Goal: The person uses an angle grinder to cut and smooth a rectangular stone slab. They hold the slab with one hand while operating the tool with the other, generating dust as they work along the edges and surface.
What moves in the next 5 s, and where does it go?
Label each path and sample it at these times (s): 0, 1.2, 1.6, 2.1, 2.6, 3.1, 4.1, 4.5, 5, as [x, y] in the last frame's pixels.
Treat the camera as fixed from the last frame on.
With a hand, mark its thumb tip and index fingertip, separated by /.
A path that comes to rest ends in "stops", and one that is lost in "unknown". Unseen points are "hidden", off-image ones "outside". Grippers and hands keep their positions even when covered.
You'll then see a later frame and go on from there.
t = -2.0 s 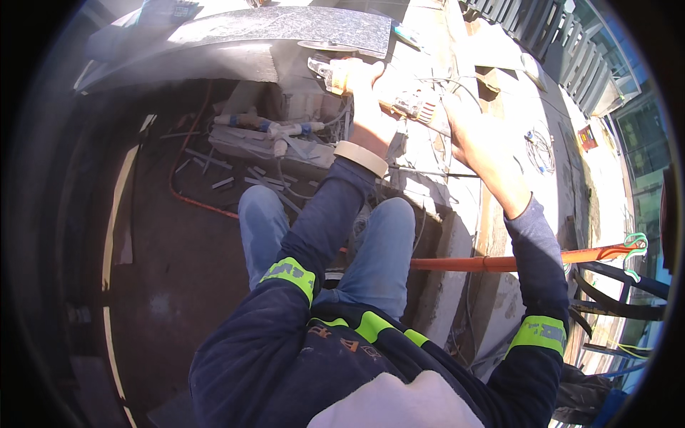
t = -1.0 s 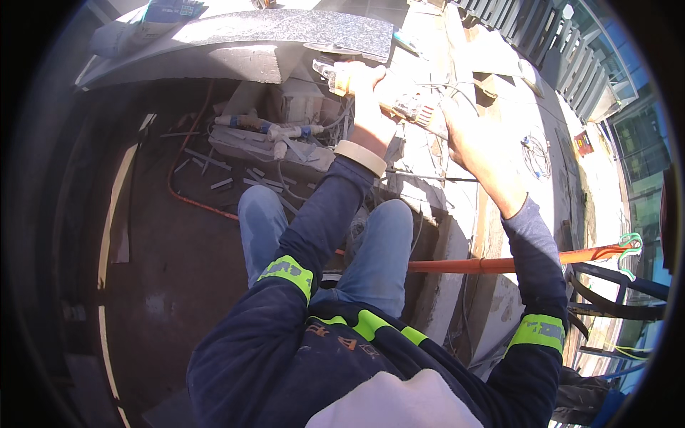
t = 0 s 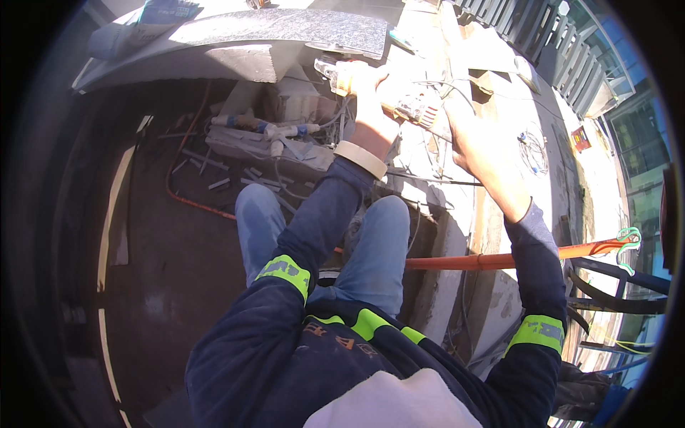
orange angle grinder: [389, 92] [398, 100] [389, 92] [401, 98] [394, 94] [407, 101] [390, 92] [400, 97] [411, 105]
left hand: [382, 70]/[387, 71] [400, 80]/[404, 80] [383, 68]/[390, 71] [398, 75]/[404, 77] [385, 68]/[397, 73] [406, 80]/[418, 84] [381, 68]/[393, 73] [397, 75]/[406, 79] [405, 82]/[420, 82]
right hand: [461, 146]/[450, 107] [469, 151]/[460, 118] [456, 138]/[447, 102] [468, 155]/[460, 114] [460, 139]/[454, 111] [476, 161]/[472, 140] [460, 131]/[454, 114] [468, 157]/[464, 125] [477, 174]/[478, 142]

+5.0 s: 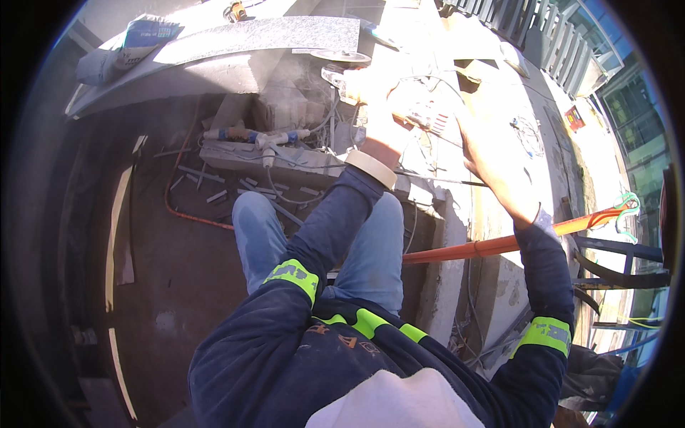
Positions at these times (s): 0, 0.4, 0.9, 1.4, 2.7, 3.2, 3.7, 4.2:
orange angle grinder: [395, 101] [402, 102] [400, 99] [388, 94] [261, 139] [232, 163] [236, 159] [227, 166]
speckled grey stone slab: [255, 34] [255, 34] [255, 34] [255, 34] [255, 34] [244, 38] [245, 35] [240, 41]
left hand: [387, 79]/[403, 77] [392, 82]/[406, 81] [390, 79]/[403, 78] [382, 72]/[396, 73] [248, 124]/[255, 122] [218, 152]/[223, 152] [220, 152]/[227, 151] [213, 156]/[219, 155]
right hand: [468, 163]/[465, 131] [472, 163]/[468, 128] [469, 157]/[466, 129] [462, 144]/[456, 117] [383, 47]/[397, 27] [360, 18]/[357, 12] [363, 19]/[358, 14] [357, 17]/[352, 16]

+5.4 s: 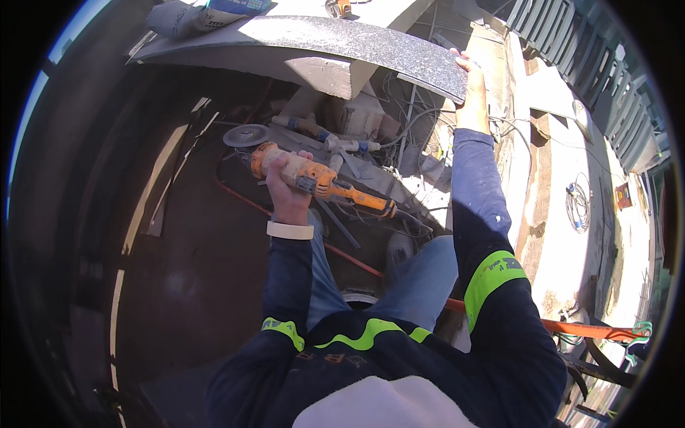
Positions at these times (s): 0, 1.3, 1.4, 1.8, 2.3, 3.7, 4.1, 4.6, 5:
orange angle grinder: [303, 173] [302, 178] [312, 169] [372, 165] [436, 162] [470, 166] [478, 168] [471, 164] [478, 171]
left hand: [282, 155]/[288, 155] [283, 159]/[292, 157] [287, 157]/[297, 155] [358, 143]/[366, 140] [423, 149]/[431, 141] [462, 144]/[466, 137] [466, 149]/[473, 139] [462, 140]/[465, 136] [471, 152]/[473, 145]
right hand: [459, 59]/[460, 51] [456, 65]/[453, 62] [466, 73]/[463, 71] [422, 224]/[429, 173] [491, 215]/[492, 189] [520, 215]/[518, 190] [526, 222]/[525, 195] [520, 216]/[519, 183] [529, 224]/[528, 194]

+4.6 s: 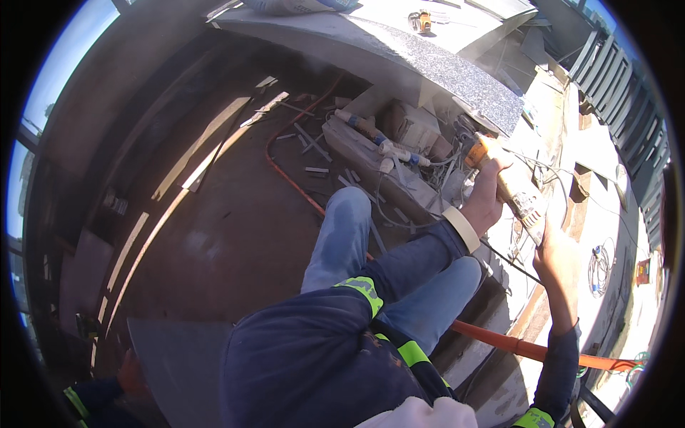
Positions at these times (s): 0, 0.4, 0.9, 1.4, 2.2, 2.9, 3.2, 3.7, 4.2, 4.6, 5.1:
orange angle grinder: [511, 184] [516, 192] [506, 178] [516, 188] [515, 184] [517, 186] [521, 196] [513, 187] [516, 193] stops
left hand: [506, 159]/[510, 157] [512, 170]/[515, 167] [504, 156]/[511, 154] [512, 168]/[517, 165] [511, 161]/[516, 160] [515, 161]/[517, 157] [518, 172]/[521, 172] [518, 167]/[524, 167] [515, 170]/[521, 166] stops
right hand: [545, 244]/[550, 213] [553, 253]/[556, 224] [548, 240]/[550, 219] [552, 252]/[556, 220] [549, 251]/[553, 230] [550, 255]/[555, 230] [557, 265]/[563, 233] [555, 259]/[559, 229] [555, 260]/[558, 235] [552, 245]/[553, 223] [555, 252]/[557, 222]

